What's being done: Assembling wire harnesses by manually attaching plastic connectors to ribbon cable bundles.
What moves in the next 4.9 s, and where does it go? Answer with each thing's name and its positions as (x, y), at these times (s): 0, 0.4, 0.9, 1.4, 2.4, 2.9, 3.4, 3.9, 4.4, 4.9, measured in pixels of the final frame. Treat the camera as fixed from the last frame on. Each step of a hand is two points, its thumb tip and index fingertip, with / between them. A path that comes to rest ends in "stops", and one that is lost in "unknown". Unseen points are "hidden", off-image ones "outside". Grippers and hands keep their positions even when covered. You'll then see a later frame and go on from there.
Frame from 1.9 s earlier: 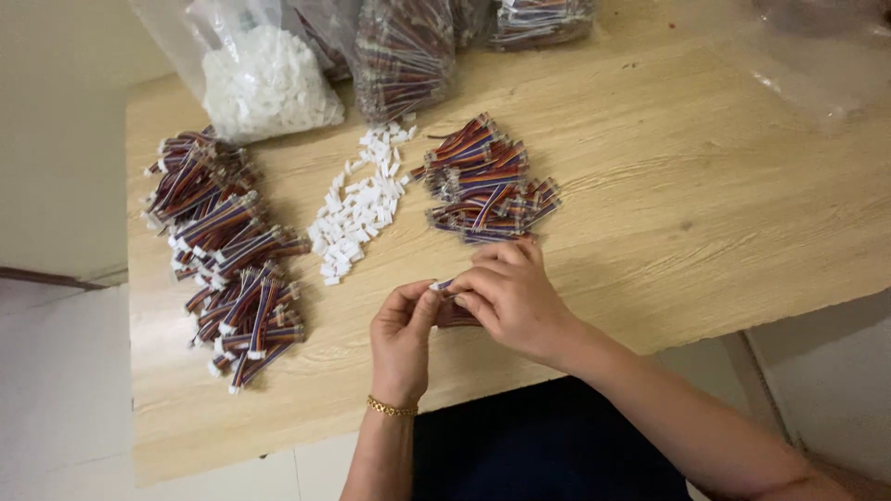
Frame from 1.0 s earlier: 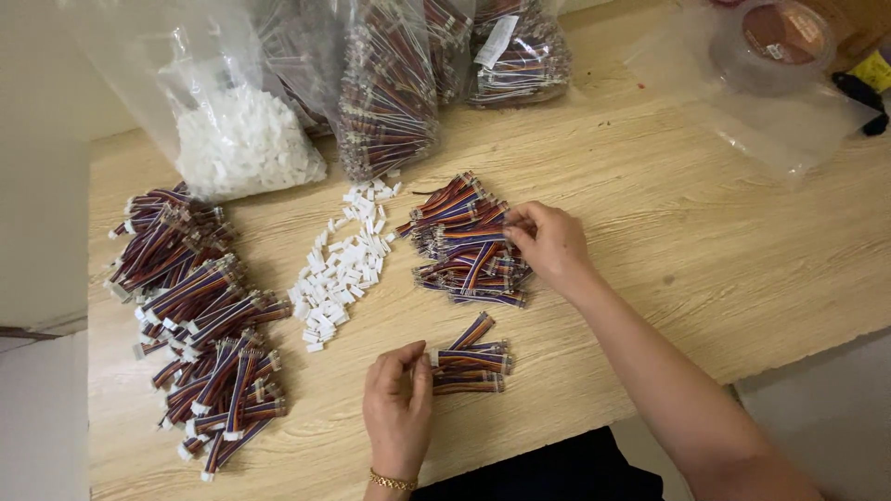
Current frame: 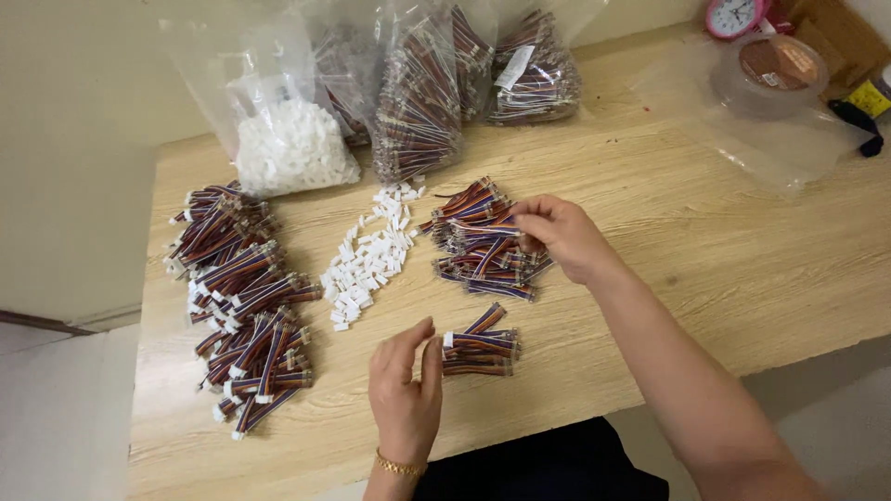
multicolored ribbon cable: (490, 230) (481, 305) (484, 340) (487, 346) (484, 338) (484, 336) (484, 358) (472, 346) (466, 325) (466, 311)
left hand: (437, 342)/(431, 325) (469, 313)/(465, 304) (483, 345)/(495, 345) (494, 348)/(503, 351) (471, 346)/(480, 353) (470, 350)/(475, 351) (477, 365)/(480, 363) (466, 352)/(469, 351) (423, 312)/(421, 300) (393, 281)/(387, 276)
right hand: (518, 220)/(514, 215) (497, 295)/(493, 293) (494, 312)/(491, 310) (496, 318)/(490, 317) (502, 307)/(492, 306) (502, 319)/(492, 303) (497, 352)/(504, 347) (478, 345)/(488, 344) (469, 326)/(472, 333) (472, 311)/(468, 318)

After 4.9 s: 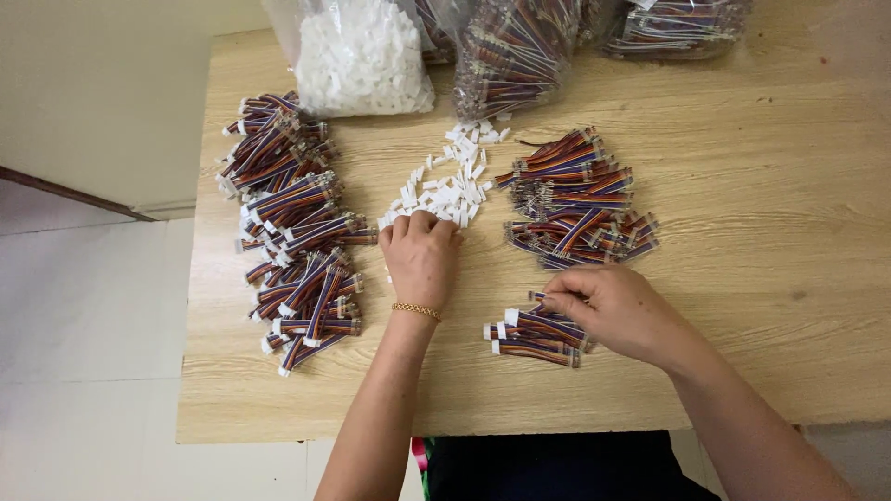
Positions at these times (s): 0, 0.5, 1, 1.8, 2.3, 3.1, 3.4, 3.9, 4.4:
multicolored ribbon cable: (546, 298) (559, 306) (552, 351) (561, 370) (566, 378) (565, 374) (559, 366) stops
small white plastic connector: hidden (455, 246) (521, 339) (533, 360) (536, 359) (536, 359) stops
left hand: (456, 236)/(451, 231) (458, 253)/(455, 245) (514, 343)/(516, 327) (526, 359)/(537, 334) stops
right hand: (551, 298)/(544, 303) (555, 312)/(553, 318) (554, 355)/(550, 363) (568, 370)/(570, 381) (570, 377)/(572, 391) (570, 376)/(575, 381) (569, 381)/(582, 386) (572, 377)/(578, 385) (574, 377)/(589, 384)

